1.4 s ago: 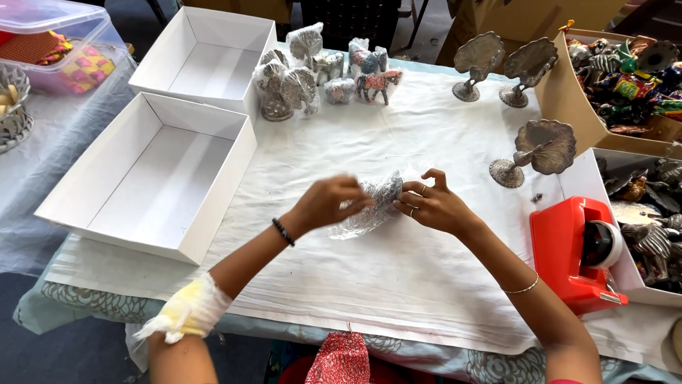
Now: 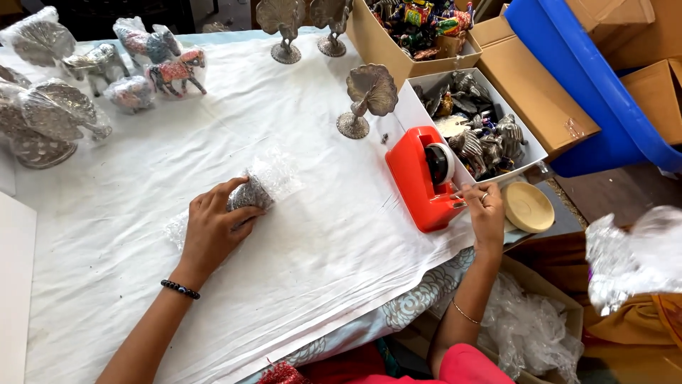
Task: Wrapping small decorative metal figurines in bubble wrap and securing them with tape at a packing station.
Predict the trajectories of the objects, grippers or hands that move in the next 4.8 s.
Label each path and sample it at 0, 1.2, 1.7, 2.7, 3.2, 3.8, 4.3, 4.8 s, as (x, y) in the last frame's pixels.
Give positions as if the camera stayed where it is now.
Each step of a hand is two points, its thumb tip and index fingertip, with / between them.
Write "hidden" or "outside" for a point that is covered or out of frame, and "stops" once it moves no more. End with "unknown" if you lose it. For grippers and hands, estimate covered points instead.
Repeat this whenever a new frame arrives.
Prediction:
metal figurine in bubble wrap: (245, 197) (246, 194) (236, 196) (231, 188) (225, 182) (221, 183) (217, 188) (252, 171)
left hand: (256, 224)/(259, 218) (255, 219)/(259, 213) (248, 219)/(253, 206) (239, 202)/(243, 183) (233, 198)/(232, 174) (228, 194)/(225, 168) (204, 174)/(216, 152) (219, 240)/(237, 225)
right hand: (469, 184)/(468, 193) (457, 209)/(468, 207) (396, 222)/(392, 216) (244, 190)/(248, 199) (237, 187)/(270, 191) (242, 186)/(262, 179) (250, 157)/(246, 169) (250, 140)/(253, 135)

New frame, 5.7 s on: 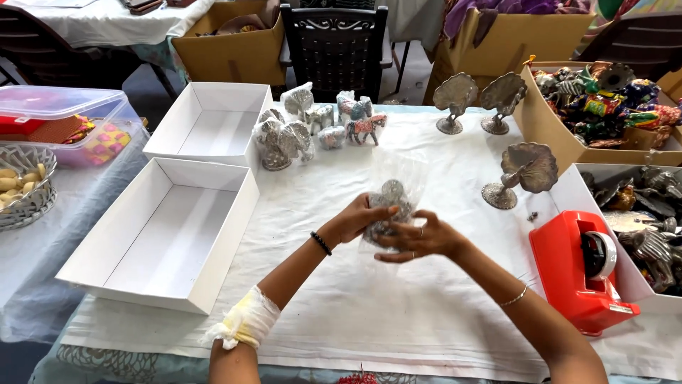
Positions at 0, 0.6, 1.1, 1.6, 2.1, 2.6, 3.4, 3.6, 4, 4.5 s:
metal figurine in bubble wrap: (389, 211) (379, 221) (381, 227) (383, 225) (381, 224) (382, 227) (383, 227) (383, 228) (381, 231) (379, 233)
left hand: (391, 210)/(397, 209) (390, 226)/(389, 211) (382, 223)/(383, 223) (355, 214)/(336, 200) (366, 217)/(359, 203) (366, 209)/(356, 204) (379, 213)/(376, 203) (378, 211)/(374, 197) (369, 211)/(381, 208) (386, 225)/(385, 211)
right hand: (391, 228)/(375, 255) (442, 205)/(425, 207) (403, 223)/(412, 180) (392, 207)/(394, 205) (391, 207)/(391, 204) (389, 214)/(385, 201) (391, 210)/(386, 191) (390, 215)/(384, 200) (391, 221)/(387, 210) (403, 230)/(392, 228)

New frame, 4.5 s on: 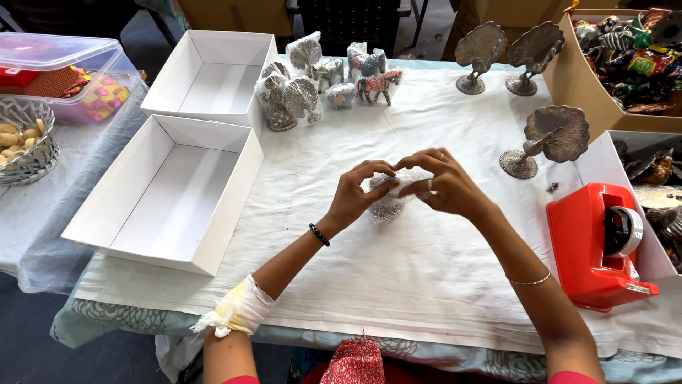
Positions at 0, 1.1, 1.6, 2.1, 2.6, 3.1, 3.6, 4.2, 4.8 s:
metal figurine in bubble wrap: (386, 197) (387, 194) (395, 201) (409, 207) (407, 207) (391, 195) stops
left hand: (394, 189)/(394, 174) (397, 198)/(397, 178) (399, 202)/(400, 182) (410, 207)/(417, 198) (408, 212)/(417, 198) (395, 197)/(403, 188) (395, 197)/(405, 184) (377, 191)/(391, 185) (352, 164)/(363, 188)
right hand: (411, 195)/(400, 192) (396, 205)/(397, 194) (601, 252)/(602, 235) outside/(668, 288) (676, 313)/(678, 323) (588, 275)/(586, 271) (403, 196)/(399, 200) (408, 206)/(421, 203) (398, 200)/(400, 173)

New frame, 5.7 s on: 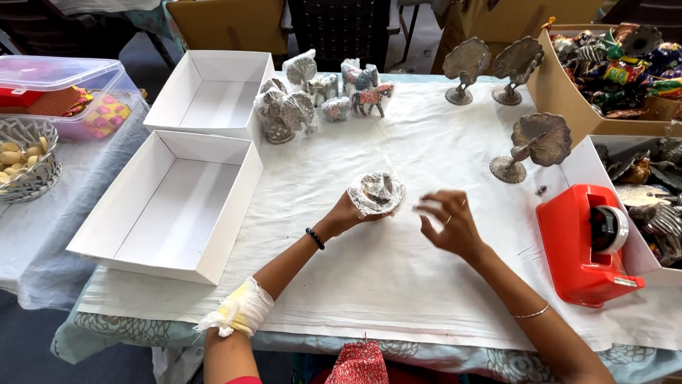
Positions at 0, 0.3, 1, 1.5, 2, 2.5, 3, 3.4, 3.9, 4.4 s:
left hand: (385, 215)/(388, 188) (385, 219)/(392, 197) (391, 215)/(391, 182) (382, 200)/(380, 180) (376, 187)/(377, 172) (369, 178)/(378, 170) (370, 174)/(364, 155) (382, 211)/(378, 194) (378, 208)/(379, 198) (383, 213)/(381, 202)
right hand: (415, 222)/(410, 211) (394, 196)/(398, 183) (389, 228)/(381, 194) (393, 168)/(394, 146) (388, 190)/(390, 164) (402, 171)/(396, 170) (397, 187)/(402, 162) (396, 179)/(398, 159) (382, 156)/(380, 148) (388, 152)/(388, 144)

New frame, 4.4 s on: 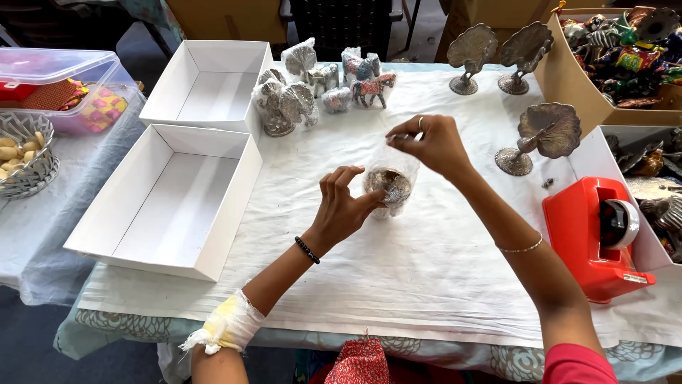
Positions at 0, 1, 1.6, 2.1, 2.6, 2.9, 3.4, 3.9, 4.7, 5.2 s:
metal figurine in bubble wrap: (389, 186) (386, 189) (387, 184) (393, 187) (392, 188) (398, 191) (397, 199) (396, 195) (399, 211) (397, 209)
left hand: (385, 206)/(383, 196) (382, 203)/(376, 180) (383, 204)/(382, 190) (390, 210)/(385, 197) (384, 205)/(379, 194) (386, 210)/(381, 201) (390, 221)/(388, 195) (393, 216)/(392, 203) (396, 232)/(408, 215) (394, 232)/(406, 212)
right hand: (390, 144)/(390, 136) (383, 166)/(379, 161) (384, 152)/(385, 120) (392, 171)/(389, 157) (428, 184)/(391, 169) (415, 183)/(399, 171) (396, 199)/(387, 190) (441, 185)/(434, 160) (679, 274)/(668, 276) (658, 271)/(674, 276)

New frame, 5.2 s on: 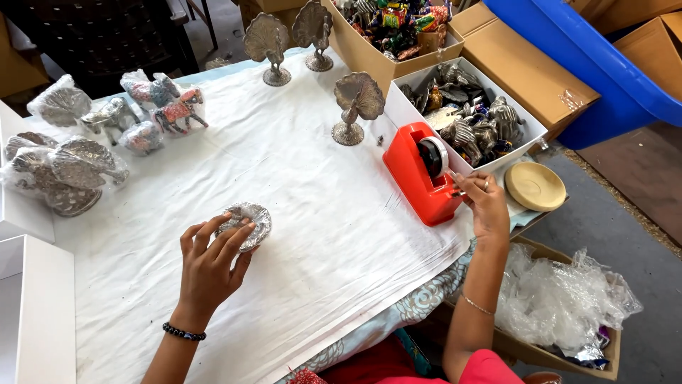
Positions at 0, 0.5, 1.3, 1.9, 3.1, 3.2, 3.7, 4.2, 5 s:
metal figurine in bubble wrap: (245, 226) (242, 226) (244, 229) (259, 237) (259, 235) (255, 236) (258, 237) (239, 224) (244, 220)
left hand: (255, 249)/(254, 226) (251, 246)/(247, 223) (254, 254)/(249, 226) (263, 261)/(252, 233) (262, 260)/(258, 237) (262, 259)/(254, 239) (266, 262)/(256, 238) (254, 244)/(237, 225) (257, 243)/(231, 212)
right hand: (457, 178)/(466, 176) (483, 193)/(480, 194) (434, 202)/(449, 199) (268, 238)/(269, 231) (269, 202)/(269, 207) (277, 196)/(275, 197) (461, 164)/(464, 165) (474, 169)/(471, 171) (431, 199)/(440, 195)

